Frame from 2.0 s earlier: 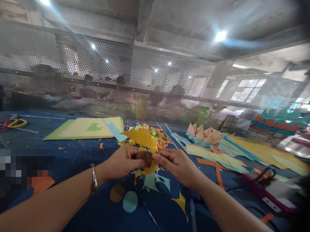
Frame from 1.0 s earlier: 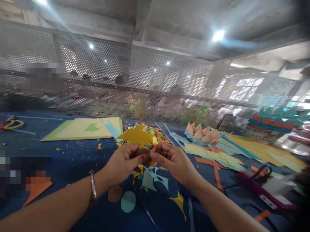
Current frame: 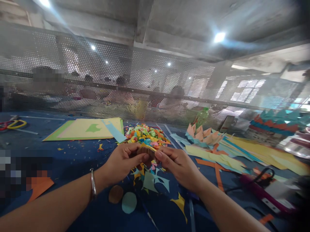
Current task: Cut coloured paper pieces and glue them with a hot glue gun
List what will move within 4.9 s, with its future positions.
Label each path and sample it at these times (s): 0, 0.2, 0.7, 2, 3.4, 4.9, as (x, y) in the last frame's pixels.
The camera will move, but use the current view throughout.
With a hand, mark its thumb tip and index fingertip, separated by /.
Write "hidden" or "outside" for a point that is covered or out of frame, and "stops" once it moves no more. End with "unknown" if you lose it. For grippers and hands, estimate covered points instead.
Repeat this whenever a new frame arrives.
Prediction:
brown wood-grain disc template: (145, 154) (145, 154) (146, 156) (146, 159) (143, 163) (144, 179)
left hand: (150, 157)/(153, 156) (150, 157)/(153, 157) (150, 159)/(154, 160) (151, 162)/(151, 167) (147, 171)/(146, 175) (139, 152)/(145, 149)
right hand: (157, 153)/(163, 167) (156, 153)/(162, 167) (156, 154)/(165, 168) (156, 155)/(165, 169) (154, 159)/(166, 171) (158, 147)/(164, 157)

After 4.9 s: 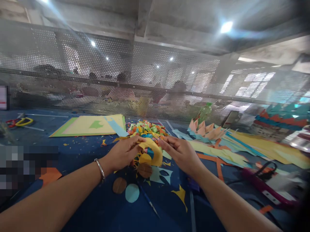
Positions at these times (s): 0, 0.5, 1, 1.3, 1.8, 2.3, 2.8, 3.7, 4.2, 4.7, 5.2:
yellow paper sheet with scalloped edge: (151, 146) (114, 118) (99, 133) stops
small yellow paper circle: (145, 160) (145, 160) (145, 160) (146, 160) (144, 149) (147, 153) (148, 154) (151, 150) (149, 154) (150, 157) (149, 161)
left hand: (141, 147)/(146, 143) (122, 132)/(120, 118) (125, 138)/(119, 122) (145, 159)/(141, 155) (142, 148)/(140, 148) (148, 153)/(148, 148) (150, 152)/(153, 157) (151, 150)/(151, 152) (151, 159)/(153, 154) (151, 160)/(153, 154) (150, 168)/(148, 169)
right hand: (159, 141)/(165, 151) (158, 143)/(168, 153) (154, 152)/(169, 160) (157, 159)/(167, 166) (158, 163)/(168, 169) (157, 159)/(156, 153) (156, 156)/(155, 160) (152, 154)/(153, 157) (152, 157)/(158, 163) (154, 160)/(159, 165) (154, 162)/(157, 166)

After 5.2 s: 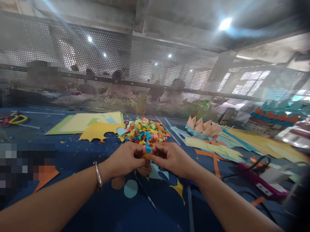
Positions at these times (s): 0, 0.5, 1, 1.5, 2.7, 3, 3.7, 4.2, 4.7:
small yellow paper circle: (147, 157) (141, 143) (141, 143) (146, 147) (147, 147) (147, 146) (149, 146) (149, 147) (148, 150)
left hand: (148, 164)/(146, 165) (150, 146)/(145, 149) (151, 146)/(145, 150) (151, 144)/(152, 149) (150, 152)/(151, 149) (148, 151)/(151, 149) (150, 145)/(149, 151) (151, 145)/(150, 152) (154, 153)/(150, 161)
right hand: (152, 159)/(155, 162) (151, 155)/(147, 152) (149, 154)/(145, 154) (151, 149)/(152, 151) (151, 148)/(152, 147) (151, 148)/(151, 148) (152, 147)/(154, 149) (152, 146)/(155, 150) (151, 148)/(154, 152)

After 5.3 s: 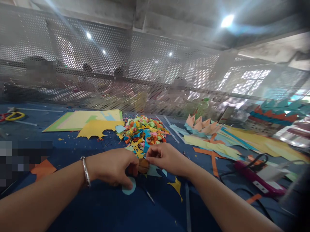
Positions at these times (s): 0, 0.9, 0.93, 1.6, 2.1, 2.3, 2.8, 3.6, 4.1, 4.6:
small yellow paper circle: (146, 155) (145, 166) stops
light blue paper circle: (129, 186) (140, 147) (141, 147) (143, 146) (146, 146) (146, 144) (146, 145) (145, 148) stops
left hand: (131, 189)/(136, 178) (144, 146)/(139, 146) (144, 146)/(140, 147) (150, 151)/(151, 150) (147, 146)/(149, 149) (147, 145)/(148, 149) (146, 148)/(146, 151) (143, 153)/(141, 156) (146, 154)/(143, 152) (147, 150)/(145, 151)
right hand: (149, 160)/(149, 164) (149, 153)/(144, 145) (149, 153)/(144, 146) (149, 149)/(151, 153) (149, 147)/(152, 149) (149, 146)/(151, 148) (149, 147)/(152, 151) (149, 150)/(151, 154) (150, 151)/(152, 154) (150, 148)/(151, 151)

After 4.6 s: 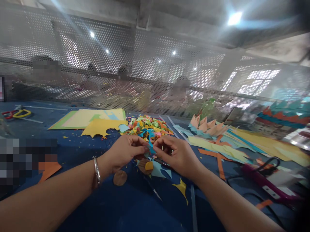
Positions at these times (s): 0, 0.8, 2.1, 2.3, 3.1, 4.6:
light blue paper circle: (151, 148) (150, 145) (151, 148) (150, 148) (151, 149) (156, 144)
left hand: (152, 150)/(150, 150) (154, 143)/(151, 147) (156, 152)/(154, 152) (156, 156)/(153, 157) (157, 157)/(151, 160) (151, 166)/(151, 160)
right hand: (155, 148)/(156, 152) (155, 148)/(154, 150) (155, 147)/(155, 148) (155, 148)/(156, 149) (154, 149)/(157, 150) (159, 141)/(161, 146)

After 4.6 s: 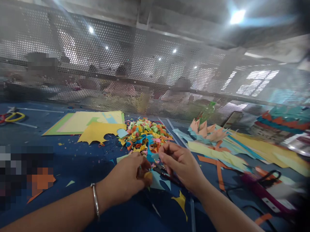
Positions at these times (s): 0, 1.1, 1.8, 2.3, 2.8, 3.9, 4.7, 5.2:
small yellow paper circle: (148, 178) (150, 161) (149, 163) (147, 161) (148, 159) (149, 160) (148, 156) (146, 154)
light blue paper circle: (156, 157) (152, 159) (150, 161) (150, 158) (151, 156) stops
left hand: (150, 180)/(151, 173) (147, 163)/(146, 158) (148, 163)/(147, 150) (142, 164)/(146, 149) (147, 160)/(143, 148) (150, 162)/(144, 148) (148, 159)/(140, 147) (145, 156)/(142, 150)
right hand: (159, 154)/(161, 159) (158, 163)/(159, 167) (156, 167)/(155, 170) (153, 168)/(151, 168) (153, 167)/(152, 166) (156, 165)/(155, 168) (154, 162)/(155, 166) (157, 158)/(156, 160)

